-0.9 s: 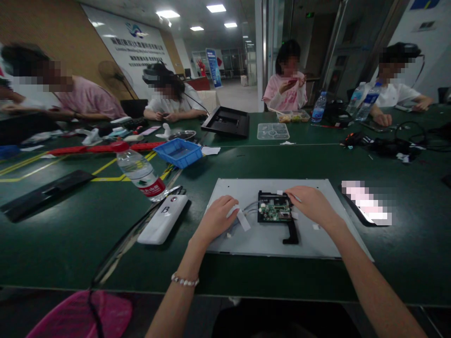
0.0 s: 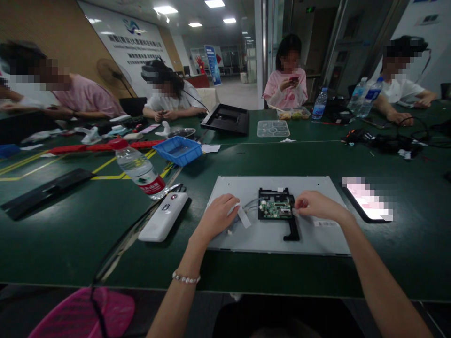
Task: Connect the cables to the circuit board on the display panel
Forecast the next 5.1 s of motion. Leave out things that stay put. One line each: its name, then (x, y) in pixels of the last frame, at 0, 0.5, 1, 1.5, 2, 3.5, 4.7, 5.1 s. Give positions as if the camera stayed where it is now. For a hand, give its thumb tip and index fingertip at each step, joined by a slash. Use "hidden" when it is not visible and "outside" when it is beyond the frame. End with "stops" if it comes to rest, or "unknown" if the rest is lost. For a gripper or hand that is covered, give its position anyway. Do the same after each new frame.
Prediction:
long white tape strip: (244, 217) (243, 217) (243, 218) (223, 204) hidden (218, 207) stops
small white tape piece: (295, 210) (311, 186) hidden hidden hidden hidden hidden hidden
small white tape piece: (280, 190) (280, 190) (281, 188) (306, 184) (305, 184) (304, 184) (266, 189) (267, 189)
left hand: (238, 207)/(241, 205) (237, 204)/(237, 194) (236, 204)/(242, 201) (219, 200)/(227, 195) (255, 190)/(257, 178) (267, 220)/(265, 184) stops
right hand: (299, 211)/(298, 212) (308, 188)/(306, 185) (285, 187)/(280, 188) (311, 186)/(303, 183) (311, 187)/(304, 182) (307, 184)/(306, 186) (270, 191)/(268, 190) (305, 195)/(301, 188)

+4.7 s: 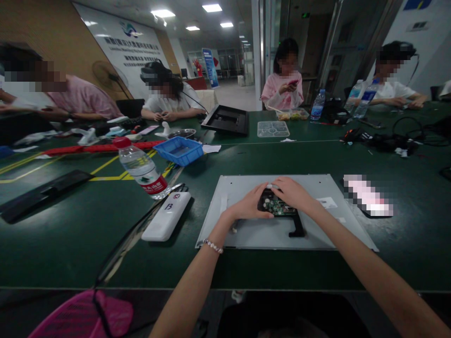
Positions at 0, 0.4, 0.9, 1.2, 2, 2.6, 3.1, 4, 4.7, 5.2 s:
small white tape piece: hidden hidden (320, 202) (319, 203) (312, 205) (298, 207) stops
smartphone with lit screen: (367, 196) (367, 196) (367, 196) (367, 196) (367, 196) (367, 196) (367, 196) (362, 194) (366, 184) (366, 183)
left hand: (272, 218)/(270, 183) (272, 218)/(270, 183) (272, 218)/(270, 183) (272, 218)/(270, 184) (272, 218)/(270, 184) (279, 217)/(280, 187) (297, 223)/(300, 210) (297, 222)/(301, 209) stops
right hand: (273, 188)/(271, 187) (308, 191)/(303, 185) (321, 206)/(317, 200) (322, 207)/(317, 202) (313, 207)/(310, 203) (301, 205)/(300, 204) (302, 208)/(299, 207) (353, 193)/(373, 176) (363, 195)/(386, 174) (363, 195)/(385, 176)

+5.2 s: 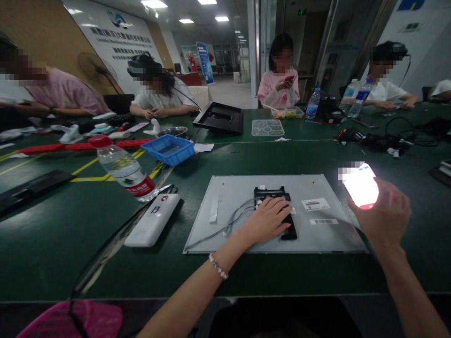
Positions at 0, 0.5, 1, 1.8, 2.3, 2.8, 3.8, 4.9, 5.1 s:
long white tape strip: (214, 209) (214, 209) (214, 209) (214, 209) (214, 209) (214, 209) (213, 192) (236, 220) (239, 222)
smartphone with lit screen: (359, 186) (360, 187) (354, 199) (351, 199) (350, 199) (357, 202) stops
right hand: (356, 198)/(377, 179) (355, 199)/(377, 181) (347, 203)/(370, 188) (341, 197)/(361, 180) (340, 189)/(341, 176) (300, 194)/(294, 184) (293, 197)/(285, 195) (244, 264)/(238, 236) (244, 268)/(239, 240)

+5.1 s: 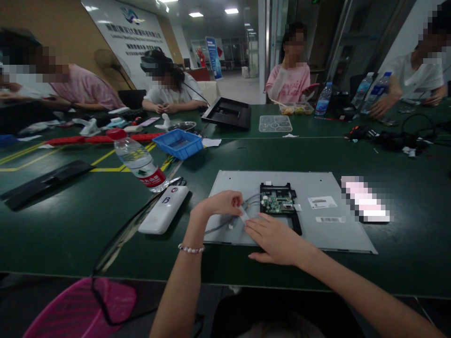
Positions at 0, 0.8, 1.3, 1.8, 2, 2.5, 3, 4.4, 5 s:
long white tape strip: (244, 215) (241, 211) (242, 213) (234, 199) (233, 197) (232, 203) (232, 203) (235, 195) (235, 195)
small white tape piece: (298, 207) (298, 207) (298, 207) (318, 197) (318, 196) hidden hidden (314, 195) hidden
small white tape piece: (268, 183) (268, 183) (268, 183) (268, 183) (268, 183) (274, 184) (275, 180) (299, 185) (299, 184)
left hand: (241, 215)/(239, 208) (239, 187)/(239, 190) (240, 201)/(239, 200) (234, 189)/(236, 191) (232, 190)/(236, 189) (236, 189)/(239, 183) (237, 189)/(240, 184) (268, 207)/(272, 190) (272, 215)/(278, 197)
right hand: (249, 258)/(244, 232) (302, 195)/(296, 192) (301, 210)/(297, 204) (320, 195)/(319, 195) (320, 191)/(317, 185) (274, 189)/(269, 184) (277, 182)/(274, 181) (317, 196)/(314, 194) (302, 186)/(296, 186)

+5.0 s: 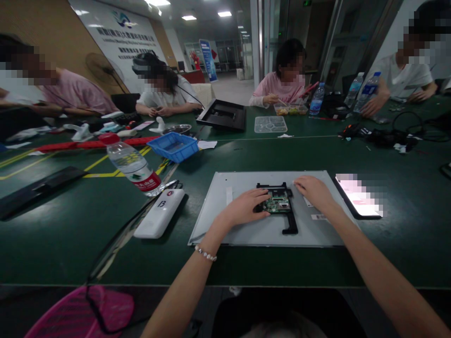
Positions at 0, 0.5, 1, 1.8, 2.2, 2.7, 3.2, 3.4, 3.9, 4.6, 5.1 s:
small white tape piece: hidden hidden (307, 193) (306, 196) (297, 199) (294, 204) (293, 204) (294, 205) (294, 205) (294, 205) hidden
small white tape piece: (295, 183) (292, 179) (292, 181) (292, 181) (292, 181) (292, 181) (292, 181) (292, 181) (293, 181) (284, 181) (275, 187)
left hand: (269, 215)/(274, 197) (268, 215)/(274, 197) (269, 215)/(274, 198) (268, 215)/(273, 197) (274, 212)/(280, 197) (288, 220)/(295, 204) (289, 217)/(293, 208) (289, 217)/(294, 207) (273, 208)/(277, 192) (274, 215)/(278, 199) (274, 216)/(277, 200)
right hand: (297, 186)/(292, 185) (295, 182)/(289, 180) (304, 196)/(300, 185) (311, 195)/(307, 193) (299, 200)/(298, 201) (295, 203)/(294, 204) (296, 206)/(294, 203) (300, 190)/(298, 191) (300, 188)/(295, 180) (287, 182)/(282, 182) (280, 188)/(275, 189)

